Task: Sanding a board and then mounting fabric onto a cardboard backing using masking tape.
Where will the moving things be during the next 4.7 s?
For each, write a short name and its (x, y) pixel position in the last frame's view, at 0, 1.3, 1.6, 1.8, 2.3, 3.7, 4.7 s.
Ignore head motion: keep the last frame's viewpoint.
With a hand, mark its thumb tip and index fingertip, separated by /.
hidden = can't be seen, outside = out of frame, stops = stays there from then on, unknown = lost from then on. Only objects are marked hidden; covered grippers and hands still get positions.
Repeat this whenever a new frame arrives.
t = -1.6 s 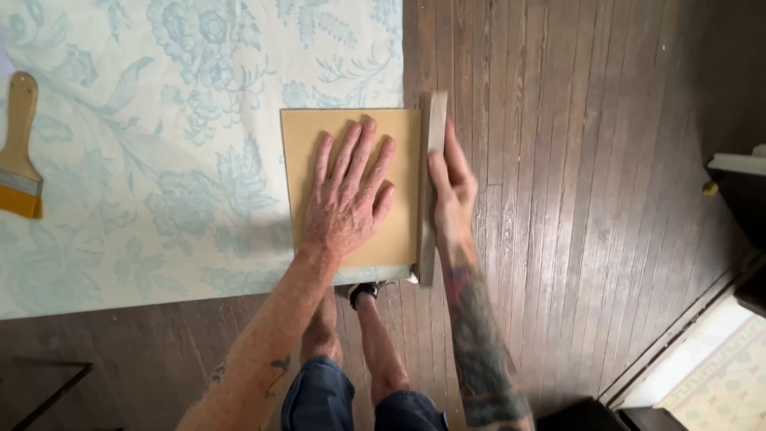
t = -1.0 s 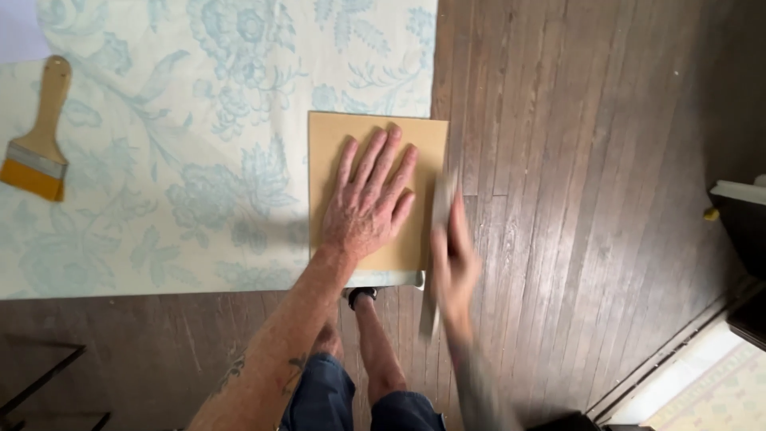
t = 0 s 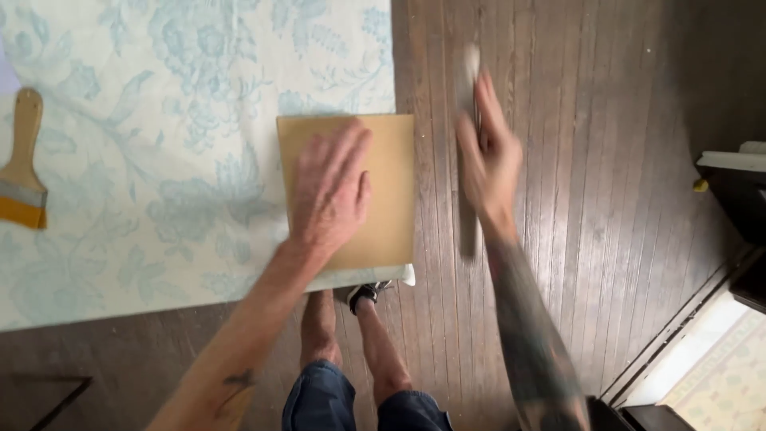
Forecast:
tan rectangular board: (349, 193) (474, 321) (447, 304) (376, 209) (347, 187) stops
long sanding block: (469, 156) hidden hidden (482, 394) (428, 252) (431, 280) (421, 190)
left hand: (369, 169)/(363, 123) (462, 280)/(411, 261) (424, 291)/(386, 262) (365, 267)/(416, 237) (390, 239)/(384, 191) (372, 206)/(365, 158) (368, 203)/(366, 155)

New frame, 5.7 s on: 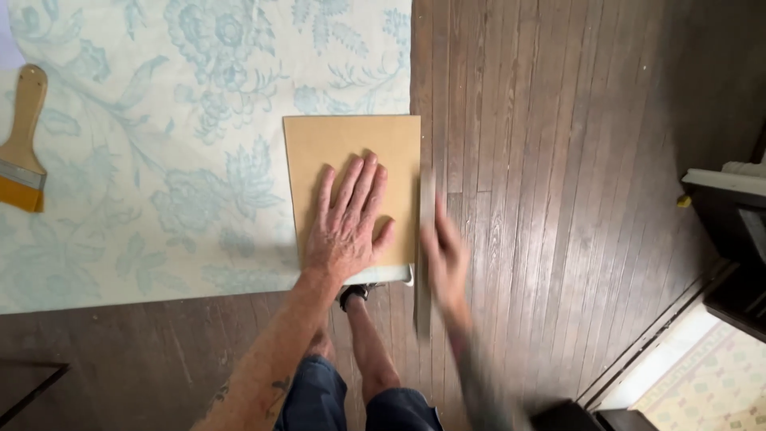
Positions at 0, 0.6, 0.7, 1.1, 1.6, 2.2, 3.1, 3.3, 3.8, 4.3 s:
tan rectangular board: (356, 193) (353, 192) (354, 189) (355, 184) (351, 194) (409, 233) (357, 199) (345, 189) stops
long sanding block: (426, 251) (427, 176) (426, 168) (451, 143) (436, 388) (406, 409) (433, 266) (433, 238) (435, 196) (429, 263)
left hand: (391, 217)/(384, 166) (394, 215)/(381, 164) (395, 216)/(382, 164) (380, 208)/(381, 163) (356, 178)/(351, 119) (424, 223)/(426, 190) (361, 204)/(340, 158) (407, 209)/(406, 155) stops
right hand: (424, 222)/(436, 193) (425, 152)/(442, 117) (425, 162)/(443, 125) (430, 143)/(416, 107) (428, 360)/(428, 329) (394, 400)/(387, 370) (442, 236)/(453, 208) (434, 207)/(448, 172) (434, 174)/(451, 140) (432, 215)/(449, 184)

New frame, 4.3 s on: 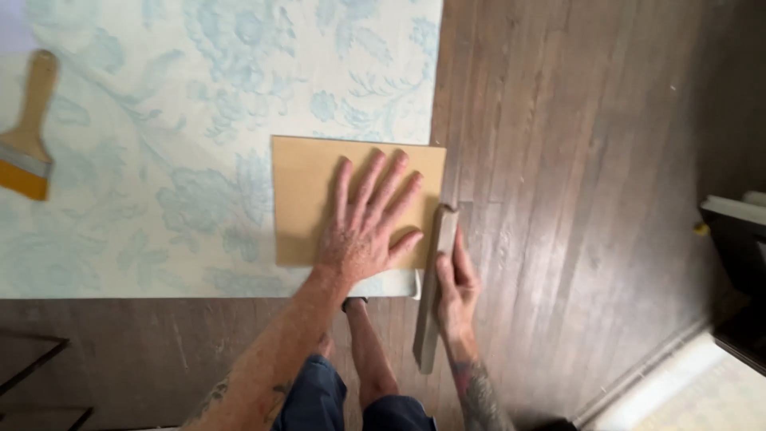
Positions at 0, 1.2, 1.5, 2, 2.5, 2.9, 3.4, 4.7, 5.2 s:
long sanding block: (434, 287) (444, 221) (435, 268) (449, 191) (449, 283) (446, 312) (448, 311) (445, 213) (426, 301)
left hand: (422, 232)/(422, 177) (420, 232)/(422, 176) (420, 231)/(420, 176) (421, 232)/(422, 177) (391, 214)/(400, 166) (390, 207)/(398, 164) (393, 208)/(399, 163) (408, 216)/(400, 166) (406, 214)/(397, 165)
right hand: (443, 239)/(463, 208) (448, 193)/(470, 160) (439, 233)/(460, 201) (449, 172)/(471, 137) (424, 249)/(432, 215) (432, 280)/(427, 241) (424, 261)/(427, 230) (448, 197)/(469, 163) (436, 256)/(456, 225)

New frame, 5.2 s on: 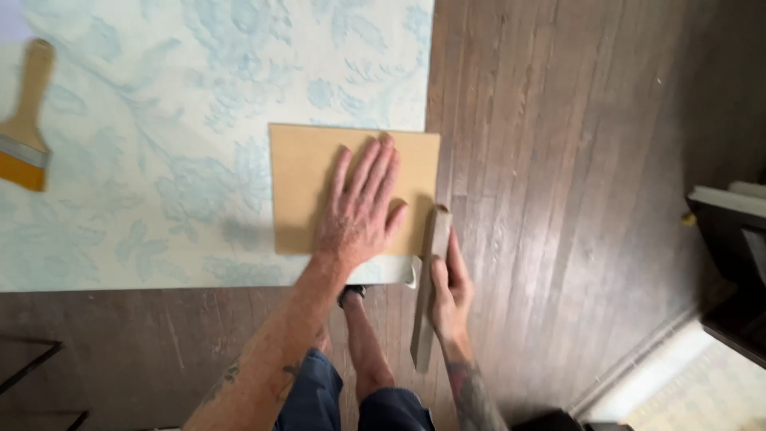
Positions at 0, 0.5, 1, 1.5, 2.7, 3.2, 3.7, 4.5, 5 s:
tan rectangular board: (353, 192) (356, 197) (357, 196) (348, 205) (357, 209) stops
long sanding block: (430, 287) (448, 241) (505, 171) (401, 368) (450, 310) (431, 279) (434, 282) (445, 235) (451, 240)
left hand: (408, 203)/(399, 154) (398, 197)/(400, 152) (400, 199)/(397, 151) (366, 193)/(353, 150) (367, 257)/(392, 241) (410, 230)/(408, 179) (409, 231)/(411, 180) (394, 221)/(402, 174) (393, 222)/(399, 174)
right hand: (438, 243)/(457, 212) (432, 206)/(436, 178) (486, 158)/(499, 117) (411, 330)/(401, 292) (467, 274)/(471, 245) (436, 249)/(453, 214) (441, 240)/(456, 209) (426, 212)/(431, 182) (428, 226)/(431, 195)

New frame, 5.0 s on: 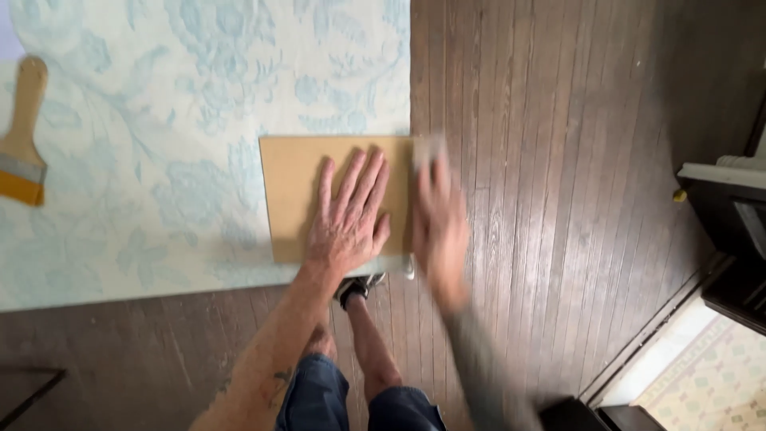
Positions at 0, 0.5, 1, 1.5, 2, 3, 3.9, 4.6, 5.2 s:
tan rectangular board: (345, 199) (340, 196) (338, 196) (341, 194) (341, 190) (337, 195) (347, 196) (365, 309) (302, 339)
long sanding block: (440, 219) (431, 301) (423, 200) (428, 243) (424, 270) (445, 240) (373, 41) (355, 78) (358, 133)
left hand: (383, 208)/(384, 158) (383, 208)/(383, 158) (392, 210)/(386, 158) (389, 209)/(383, 157) (389, 206)/(382, 154) (378, 204)/(381, 155) (366, 201)/(362, 126) (382, 295)/(371, 287) (384, 354)/(377, 353)
right hand: (417, 208)/(417, 177) (406, 261)/(406, 232) (423, 181)/(438, 148) (426, 210)/(440, 178) (426, 225)/(440, 196) (417, 223)/(409, 195) (315, 33)/outside (289, 84)/(274, 60) (38, 138)/(29, 135)

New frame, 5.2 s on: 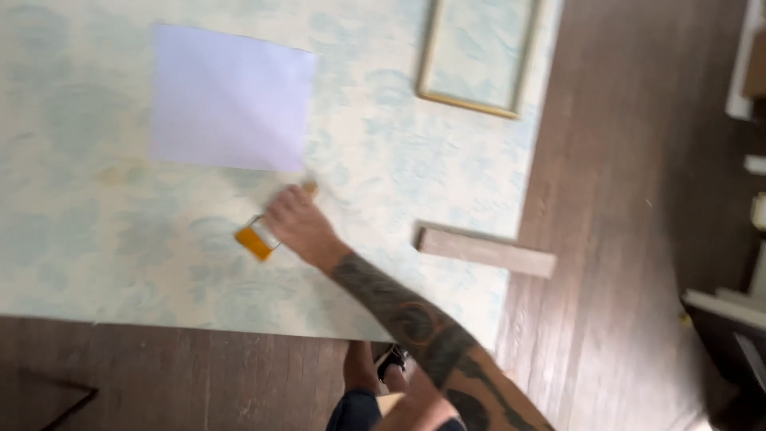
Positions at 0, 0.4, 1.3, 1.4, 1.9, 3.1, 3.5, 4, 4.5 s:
tan rectangular board: (393, 405) (539, 417) outside outside outside outside outside outside outside
paintbrush with orange bristles: (273, 223) outside outside outside outside outside outside outside hidden
left hand: outside/(457, 429) (535, 429)/(494, 407) outside outside outside outside outside outside outside
right hand: (280, 223)/(278, 221) outside outside outside outside outside outside outside unknown

